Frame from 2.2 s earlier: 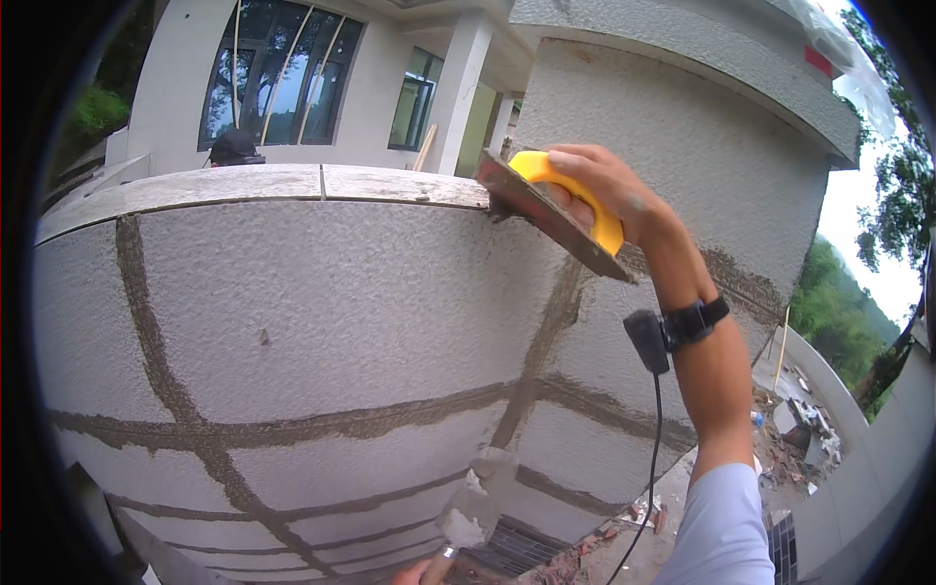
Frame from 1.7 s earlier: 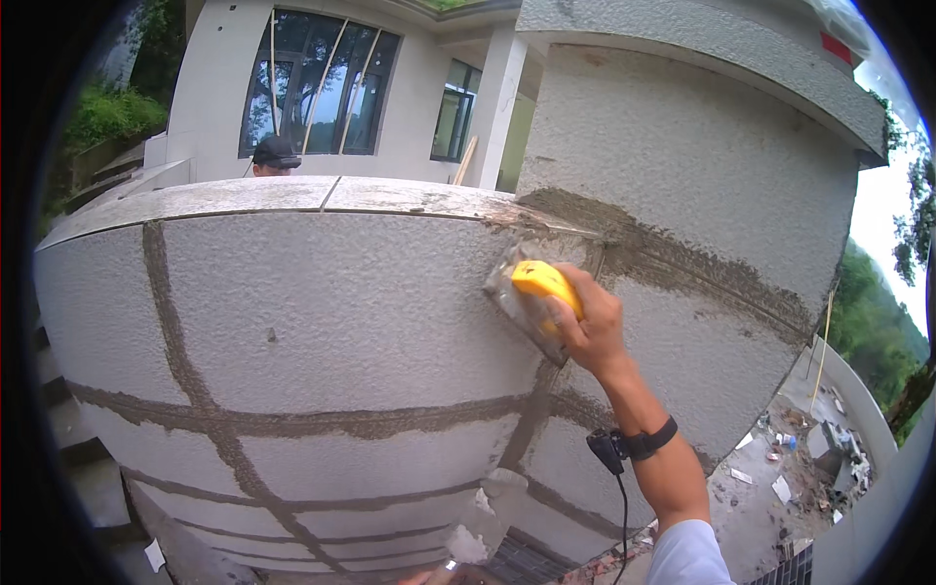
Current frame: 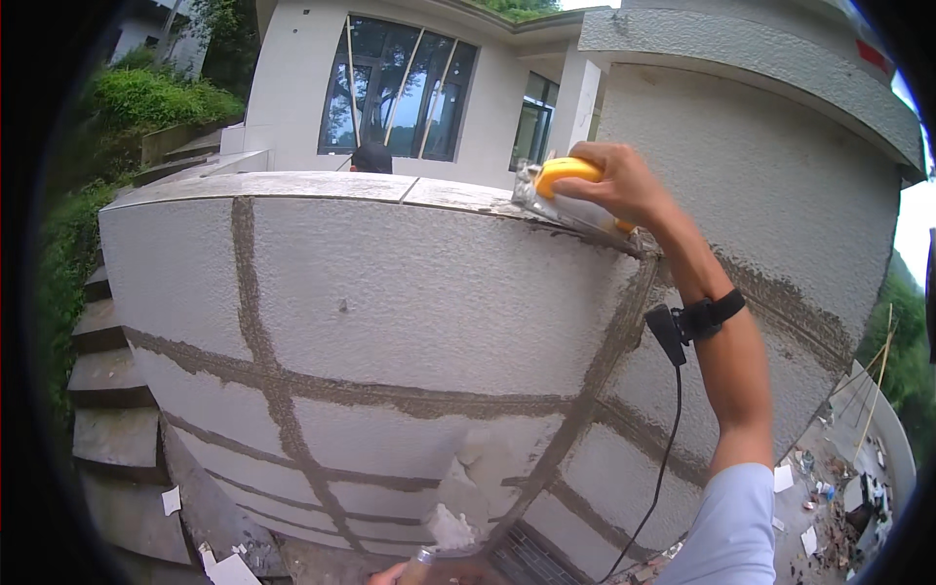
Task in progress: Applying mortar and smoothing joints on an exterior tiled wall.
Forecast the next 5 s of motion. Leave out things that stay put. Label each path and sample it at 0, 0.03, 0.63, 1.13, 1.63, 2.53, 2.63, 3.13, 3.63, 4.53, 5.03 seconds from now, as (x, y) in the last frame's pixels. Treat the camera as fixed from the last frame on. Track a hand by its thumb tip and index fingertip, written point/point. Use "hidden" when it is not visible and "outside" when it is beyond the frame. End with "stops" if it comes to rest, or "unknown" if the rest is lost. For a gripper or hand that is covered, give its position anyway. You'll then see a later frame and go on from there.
yellow-handled grout float: (576, 202) (568, 207) (621, 213) (586, 188) (562, 204) (584, 369) (594, 358) (540, 352) (538, 188) (491, 158) (460, 443)
wooden-handled steel trowel: (453, 515) (452, 515) (441, 514) (443, 518) (452, 519) (460, 449) (465, 438) (470, 447) (407, 457) (366, 478) (379, 429)
left hand: outside/(419, 566) outside/(419, 566) outside/(411, 568) outside/(413, 570) outside/(423, 572) (446, 556)/(428, 515) (451, 550)/(431, 507) (459, 552)/(437, 511) (418, 565)/(390, 531) (385, 575)/(358, 547) (397, 549)/(364, 512)
right hand: (556, 188)/(568, 173) (547, 194)/(559, 180) (601, 189)/(613, 181) (575, 181)/(590, 169) (543, 186)/(557, 174) (610, 358)/(604, 318) (611, 363)/(617, 311) (526, 393)/(527, 346) (532, 191)/(533, 161) (480, 152)/(479, 129) (446, 475)/(429, 456)

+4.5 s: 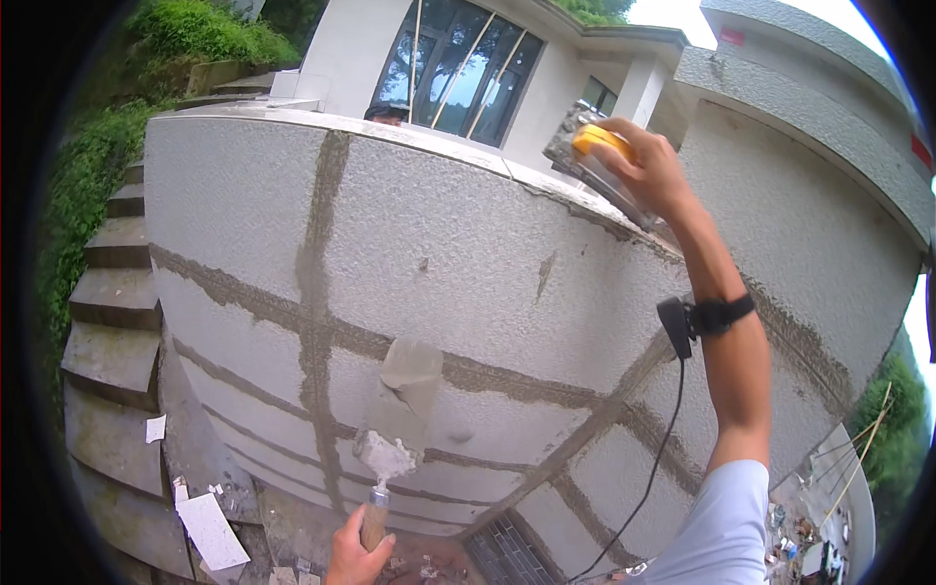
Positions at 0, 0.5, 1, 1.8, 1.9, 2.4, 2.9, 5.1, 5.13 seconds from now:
yellow-handled grout float: (600, 161) (526, 415) (583, 347) (569, 149) (552, 152) (546, 168) (498, 126) (376, 104) (376, 115)
wooden-handled steel trowel: (392, 439) (429, 391) (443, 404) (356, 438) (355, 439) (345, 444) (343, 449) (227, 453) (226, 453)
left hand: (392, 540)/(367, 508) (421, 515)/(394, 473) (402, 505)/(393, 469) (361, 531)/(338, 500) (361, 532)/(336, 500) (354, 529)/(332, 501) (350, 534)/(327, 506) (249, 532)/(228, 508) (247, 531)/(226, 508)
right hand: (594, 153)/(594, 131) (497, 446)/(500, 423) (549, 366)/(582, 345) (569, 150)/(566, 128) (552, 149)/(546, 128) (555, 189)/(551, 156) (493, 133)/(495, 104) (376, 118)/(361, 86) (381, 134)/(359, 104)

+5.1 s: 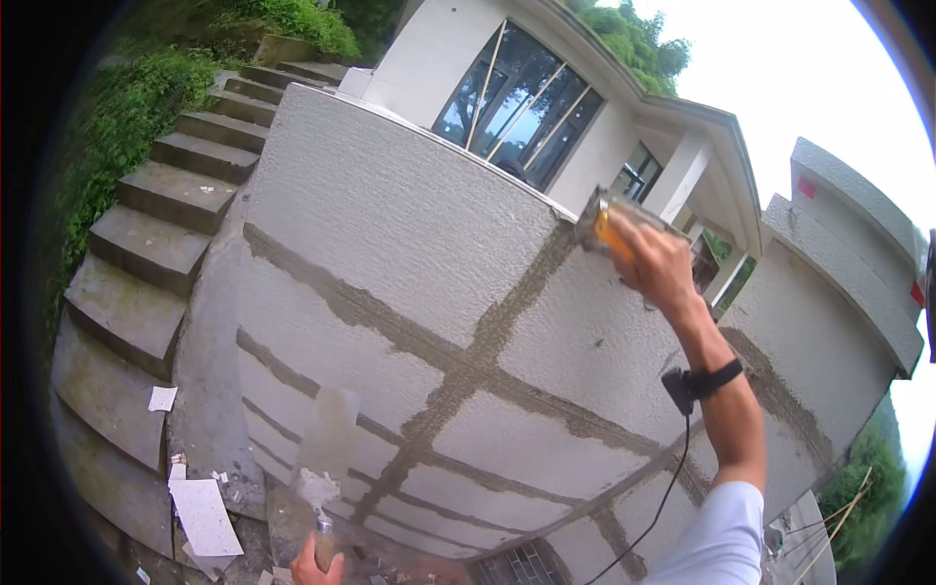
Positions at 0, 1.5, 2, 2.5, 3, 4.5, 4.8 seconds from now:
yellow-handled grout float: (617, 230) (729, 387) (594, 344) (700, 343) (649, 316) (364, 384) (443, 512)
wooden-handled steel trowel: (322, 475) (320, 440) (314, 411) (305, 406) (326, 437) (196, 468) (181, 574)
left hand: (341, 556)/(313, 530) (314, 523)/(295, 494) (318, 499)/(294, 471) (320, 493)/(291, 466) (349, 522)/(318, 498) (226, 535)/(205, 515) outside
right hand: (611, 243)/(611, 217) (742, 368)/(742, 368) (590, 341)/(603, 326) (702, 338)/(710, 331) (638, 325)/(652, 318) (368, 393)/(374, 374) (438, 510)/(443, 497)

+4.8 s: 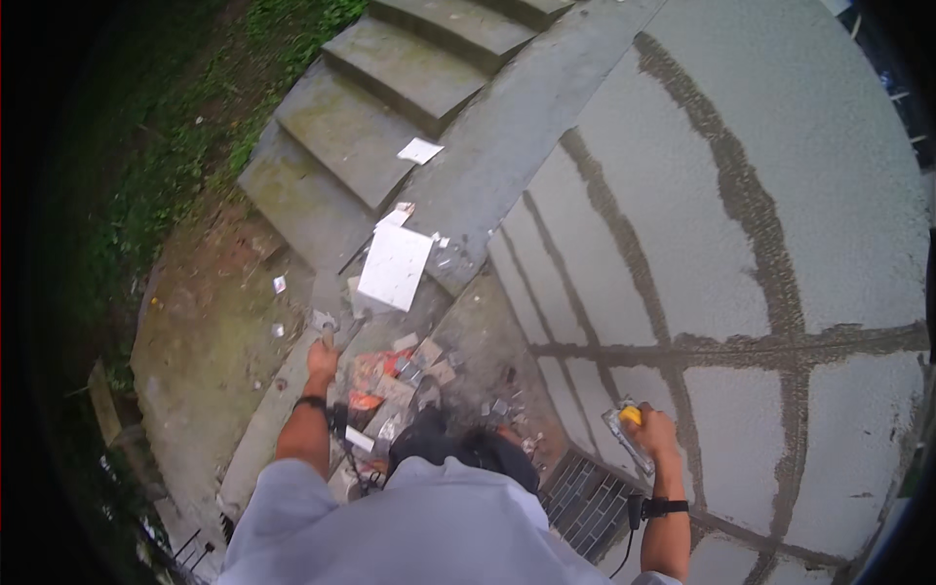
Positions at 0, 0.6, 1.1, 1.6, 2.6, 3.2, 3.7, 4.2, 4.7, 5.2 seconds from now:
yellow-handled grout float: (629, 427) (565, 470) (470, 554) (346, 525) (402, 521) (388, 528) (395, 534) (438, 505) (485, 383) (497, 330)
wooden-handled steel trowel: (325, 317) (340, 336) (495, 389) (458, 503) (471, 422) (405, 353) (368, 318) (318, 266) (386, 242) (398, 200)
red and white mortar bucket: hidden hidden (385, 509) (385, 509) (371, 494) (366, 487) (382, 503) (415, 488) (447, 373) (453, 343)
left hand: (335, 351)/(325, 343) (321, 395)/(312, 372) (460, 384)/(477, 371) (443, 490)/(450, 485) (436, 426)/(442, 417) (368, 368)/(367, 358) (333, 334)/(331, 327) (295, 294)/(293, 286) (348, 257)/(354, 247) (376, 225)/(376, 224)
right hand: (628, 423)/(640, 415) (563, 485)/(568, 478) (466, 546)/(462, 551) (352, 524)/(342, 521) (396, 513)/(401, 517) (377, 526)/(387, 529) (387, 523)/(392, 526) (419, 499)/(433, 499) (467, 386)/(476, 384) (479, 329)/(494, 332)

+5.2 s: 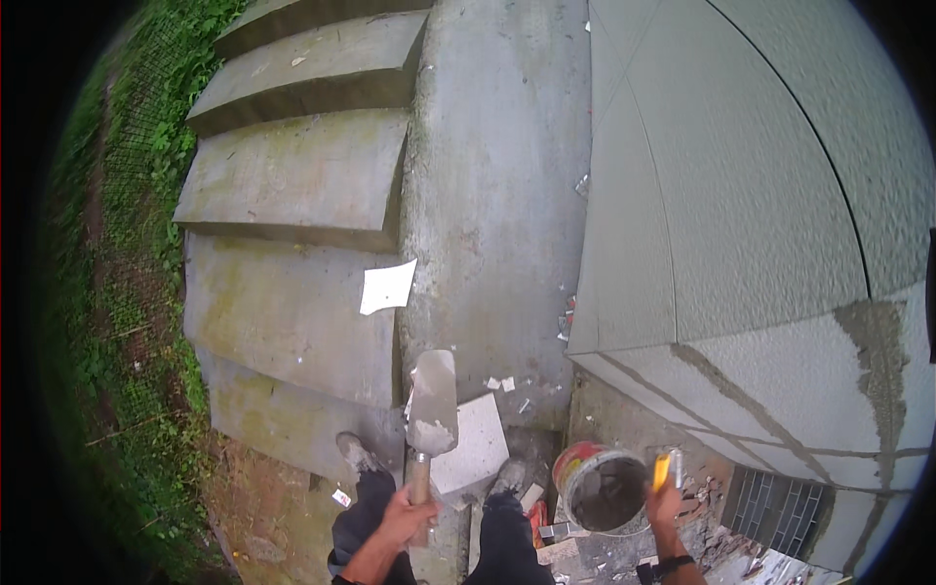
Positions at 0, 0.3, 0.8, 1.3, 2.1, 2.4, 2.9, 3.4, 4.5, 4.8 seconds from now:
yellow-handled grout float: (665, 471) (462, 454) (301, 382) (295, 365) (310, 348) (312, 345) (330, 343) (321, 348) (318, 359) (317, 359)
wooden-handled steel trowel: (429, 429) (418, 399) (311, 366) (552, 243) (611, 239) (627, 229) (620, 253) (608, 259) (585, 344) (589, 368)
left hand: (439, 504)/(434, 495) (414, 453)/(419, 449) (292, 399)/(304, 398) (289, 364)/(303, 377) (314, 344)/(324, 358) (314, 340)/(324, 356) (323, 338)/(332, 356) (318, 345)/(327, 359) (320, 357)/(327, 372) (320, 358)/(327, 372)
right hand: (645, 486)/(662, 473) (458, 465)/(477, 449) (285, 429)/(297, 426) (481, 285)/(497, 292) (570, 274)/(582, 287) (573, 260)/(585, 275) (572, 283)/(584, 296) (549, 287)/(555, 299) (544, 377)/(561, 386) (545, 400)/(559, 413)

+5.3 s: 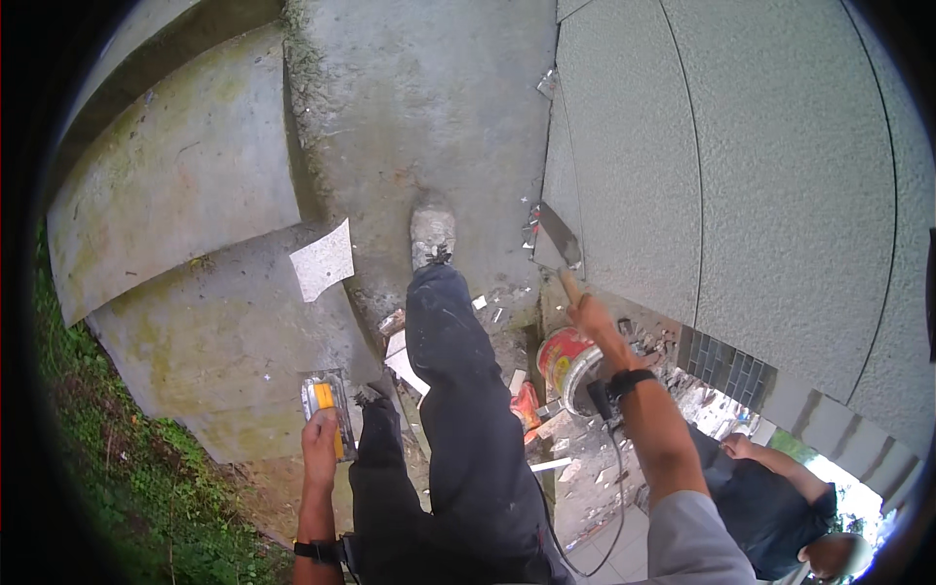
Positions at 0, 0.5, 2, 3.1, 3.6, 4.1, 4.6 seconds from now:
yellow-handled grout float: (328, 412) (317, 400) (335, 386) (264, 443) (281, 487) (238, 432) (279, 456)
wooden-handled steel trowel: (567, 259) (539, 288) (604, 375) stops
left hand: (332, 412)/(344, 415) (317, 401)/(328, 395) (336, 392)/(349, 372) (269, 430)/(271, 412) (269, 482)/(269, 470) (239, 419)/(246, 402) (281, 453)/(293, 432)
right hand: (572, 307)/(582, 306) (552, 362)/(563, 357) (674, 548)/(682, 546) outside unknown

